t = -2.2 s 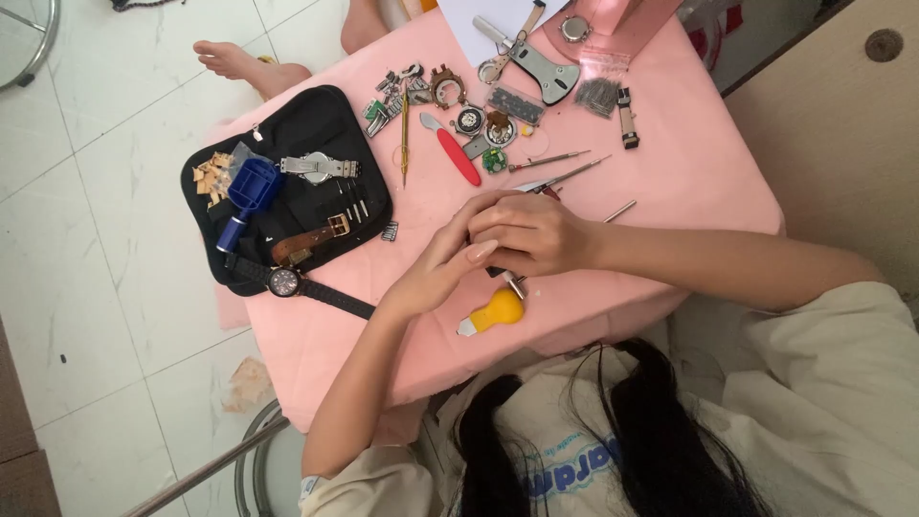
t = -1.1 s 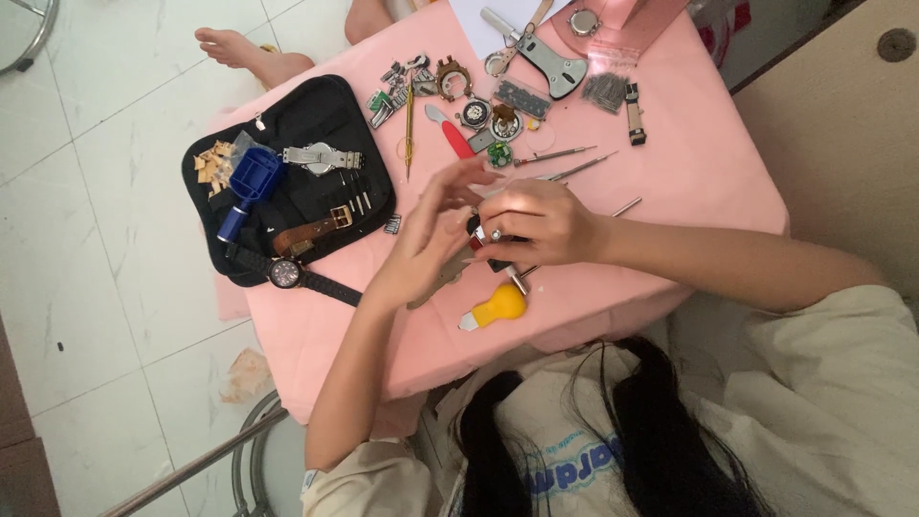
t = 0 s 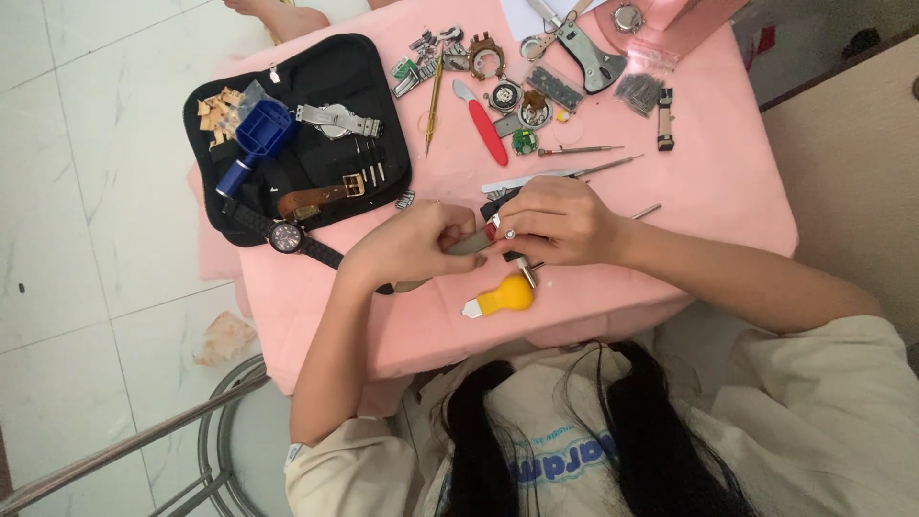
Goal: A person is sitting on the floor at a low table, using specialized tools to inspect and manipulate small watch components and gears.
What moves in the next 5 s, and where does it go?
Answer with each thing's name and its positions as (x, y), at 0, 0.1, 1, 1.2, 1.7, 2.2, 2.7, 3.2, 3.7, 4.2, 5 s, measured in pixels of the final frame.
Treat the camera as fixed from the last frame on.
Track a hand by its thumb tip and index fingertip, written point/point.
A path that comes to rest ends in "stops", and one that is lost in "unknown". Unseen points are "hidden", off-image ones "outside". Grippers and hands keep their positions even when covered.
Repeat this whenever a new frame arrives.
small silver precision screwdriver: (508, 234) (507, 236) (526, 228) (525, 234) (520, 232) (527, 228) (522, 230) (519, 234) (520, 234) hidden hidden
left hand: (471, 264)/(456, 254) (471, 271)/(456, 254) (487, 266)/(463, 254) (486, 266)/(465, 253) (489, 266)/(466, 254) (490, 265)/(467, 253) (490, 265)/(467, 255) (492, 269)/(471, 255) (490, 225)/(508, 199) (507, 228)/(536, 235) (502, 241)/(533, 232)

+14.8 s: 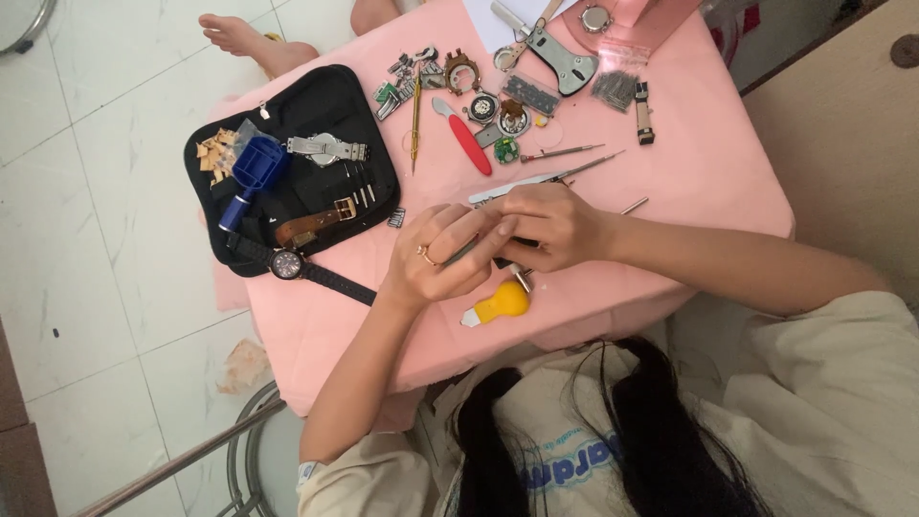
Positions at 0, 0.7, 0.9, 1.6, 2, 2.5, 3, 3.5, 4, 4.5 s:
left hand: (488, 240)/(511, 227) (495, 242)/(508, 225) (494, 241)/(508, 224) (494, 244)/(512, 226) (493, 260)/(509, 233) (493, 267)/(508, 233) (493, 267)/(508, 231) (493, 260)/(505, 228) (497, 248)/(505, 235) (494, 239)/(490, 223)

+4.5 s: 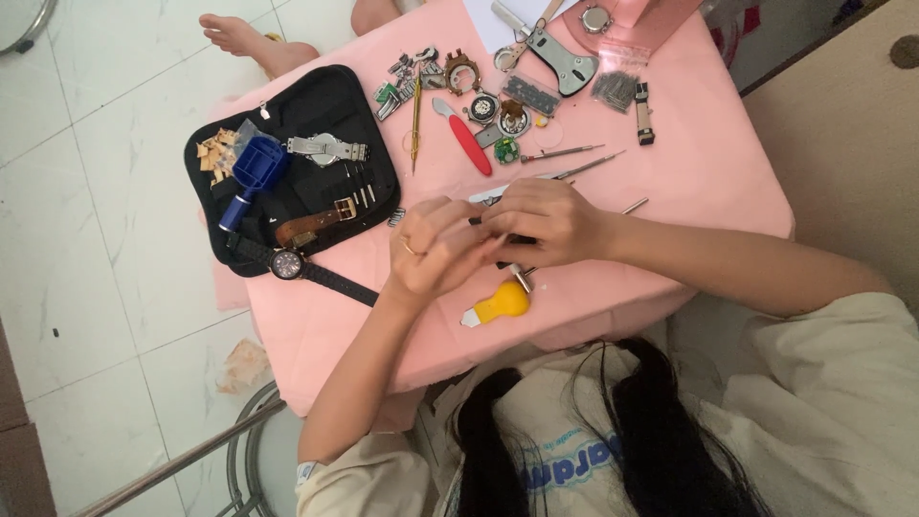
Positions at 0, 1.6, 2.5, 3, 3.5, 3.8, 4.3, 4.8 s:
small silver precision screwdriver: hidden (486, 225) (486, 232) (486, 229) (495, 236) (481, 235) (505, 234) (505, 232)
left hand: (494, 239)/(489, 223) (461, 230)/(459, 229) (478, 271)/(462, 252) stops
right hand: (482, 247)/(491, 229) (490, 227)/(484, 216) (491, 235)/(484, 225) (493, 238)/(490, 230) (495, 242)/(499, 233) (485, 245)/(494, 236) (485, 241)/(508, 236) (486, 237)/(507, 236)

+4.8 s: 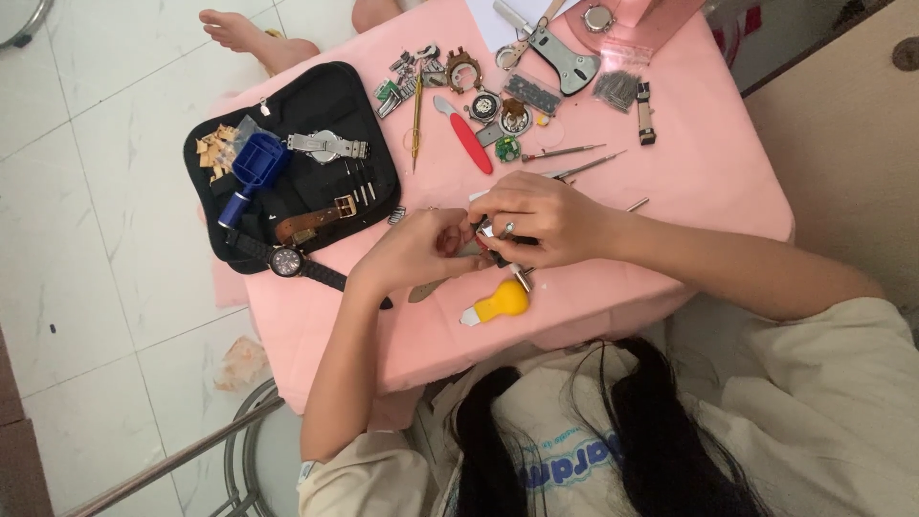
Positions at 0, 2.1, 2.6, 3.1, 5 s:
small silver precision screwdriver: (504, 231) (596, 197) (564, 183) (563, 187) hidden
right hand: (485, 237)/(506, 235) (582, 192)/(556, 173) (548, 182)/(527, 171) (540, 184)/(521, 175) unknown

